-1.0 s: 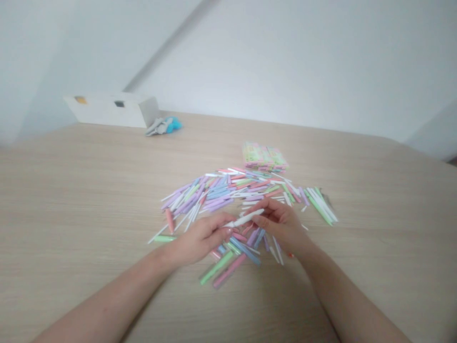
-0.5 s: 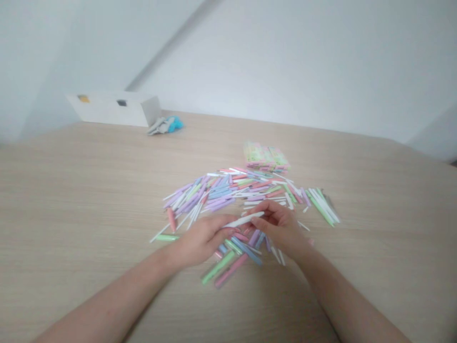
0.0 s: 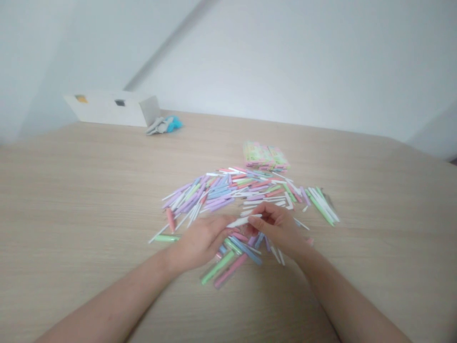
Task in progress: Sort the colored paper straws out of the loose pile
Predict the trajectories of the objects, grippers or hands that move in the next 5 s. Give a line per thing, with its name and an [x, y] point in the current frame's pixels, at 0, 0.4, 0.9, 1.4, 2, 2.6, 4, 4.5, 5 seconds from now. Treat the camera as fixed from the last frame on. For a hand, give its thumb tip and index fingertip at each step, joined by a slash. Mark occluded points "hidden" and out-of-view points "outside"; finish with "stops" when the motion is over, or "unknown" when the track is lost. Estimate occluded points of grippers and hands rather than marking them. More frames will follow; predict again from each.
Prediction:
left hand: [232, 231]/[241, 223] [231, 232]/[242, 221] [230, 229]/[240, 222] [230, 234]/[240, 223] [232, 231]/[241, 224] [228, 232]/[237, 223] [225, 222]/[224, 227] [226, 228]/[234, 213] [230, 231]/[233, 218]
right hand: [249, 217]/[252, 221] [247, 215]/[250, 233] [251, 224]/[252, 219] [250, 218]/[254, 233] [251, 225]/[247, 221] [249, 219]/[251, 233] [256, 212]/[258, 221] [258, 210]/[259, 217] [258, 208]/[259, 218]

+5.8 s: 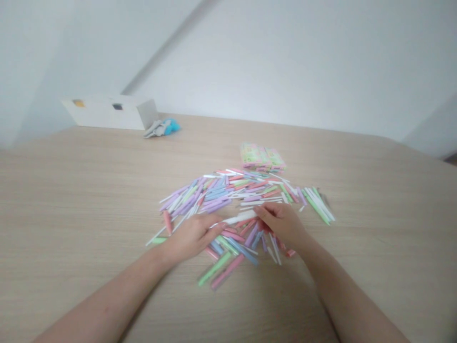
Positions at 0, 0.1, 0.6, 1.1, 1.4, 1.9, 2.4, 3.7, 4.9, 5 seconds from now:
right hand: [256, 207]/[261, 226] [255, 209]/[259, 224] [255, 211]/[252, 208] [257, 212]/[257, 211] [257, 211]/[257, 207] [254, 213]/[253, 210] [254, 211]/[258, 223] [255, 209]/[262, 229] [251, 219]/[249, 216] [251, 219]/[250, 218]

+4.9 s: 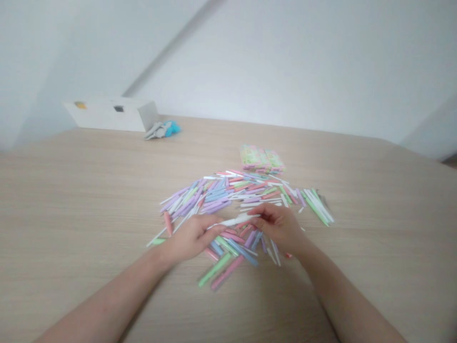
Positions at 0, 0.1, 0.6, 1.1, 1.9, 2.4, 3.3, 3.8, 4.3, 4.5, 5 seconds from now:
white pen-like straw: [235, 221] [235, 221] [237, 217] [234, 215] [232, 215] [234, 212] [241, 207] [315, 197] hidden hidden hidden
left hand: [224, 227]/[227, 233] [223, 229]/[228, 231] [220, 219]/[221, 226] [217, 218]/[221, 219] [217, 209]/[208, 221] [216, 210]/[216, 221] [220, 214]/[220, 206] [216, 219]/[218, 212] [217, 220]/[219, 216] stops
right hand: [251, 220]/[249, 217] [250, 220]/[249, 219] [252, 214]/[252, 215] [252, 213]/[254, 218] [253, 214]/[251, 214] [253, 210]/[253, 213] [263, 204]/[261, 204] [320, 201]/[322, 203] [311, 211]/[314, 210] [311, 211]/[313, 210] [275, 207]/[269, 204]

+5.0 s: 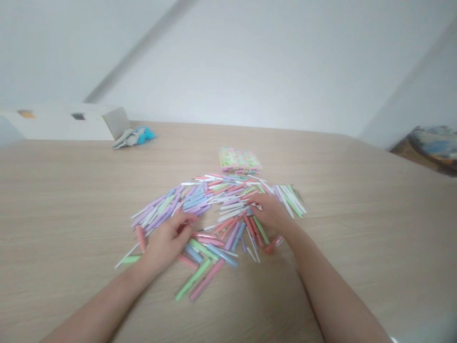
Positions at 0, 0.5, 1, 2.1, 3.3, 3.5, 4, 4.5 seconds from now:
white barrel-shaped straw: hidden hidden [221, 207] [187, 218] stops
thin white straw: hidden hidden hidden [254, 249] [254, 252] [255, 254] [255, 246] [216, 225]
left hand: [192, 227]/[196, 223] [191, 227]/[197, 222] [197, 227]/[202, 215] [184, 214]/[187, 214] [185, 216]/[185, 206] [185, 215]/[185, 205] [184, 215]/[184, 205] [180, 212]/[181, 203]
right hand: [253, 205]/[248, 204] [238, 216]/[235, 213] [235, 213]/[232, 210] [268, 197]/[259, 194] [253, 246]/[255, 250] [253, 251]/[254, 252] [243, 232]/[247, 238] [229, 225]/[225, 229]

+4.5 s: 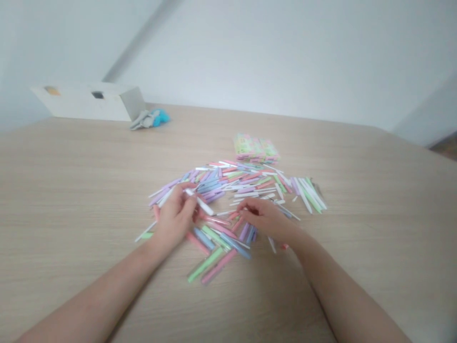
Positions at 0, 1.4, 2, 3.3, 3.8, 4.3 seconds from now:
white barrel-shaped straw: [201, 202] [204, 213] [215, 231] [217, 235] [214, 238] [214, 232]
left hand: [197, 196]/[198, 187] [207, 200]/[208, 199] [221, 219]/[226, 216] [224, 226]/[226, 222] [224, 229]/[230, 223] [223, 225]/[224, 216]
right hand: [245, 213]/[240, 216] [227, 213]/[227, 218] [221, 222]/[219, 225] [235, 215]/[229, 218] [233, 218]/[229, 218] [232, 217]/[222, 215]

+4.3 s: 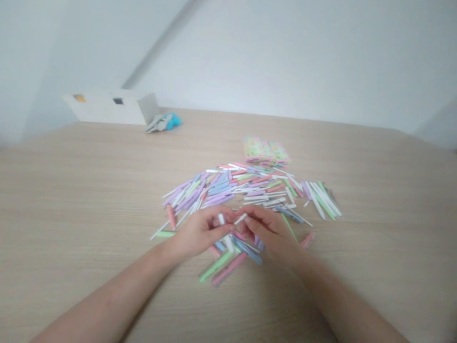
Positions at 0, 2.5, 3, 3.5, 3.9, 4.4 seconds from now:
left hand: [234, 227]/[235, 219] [238, 239]/[244, 207] [237, 238]/[246, 207] [237, 236]/[244, 208] [236, 235]/[243, 211] [235, 228]/[241, 203]

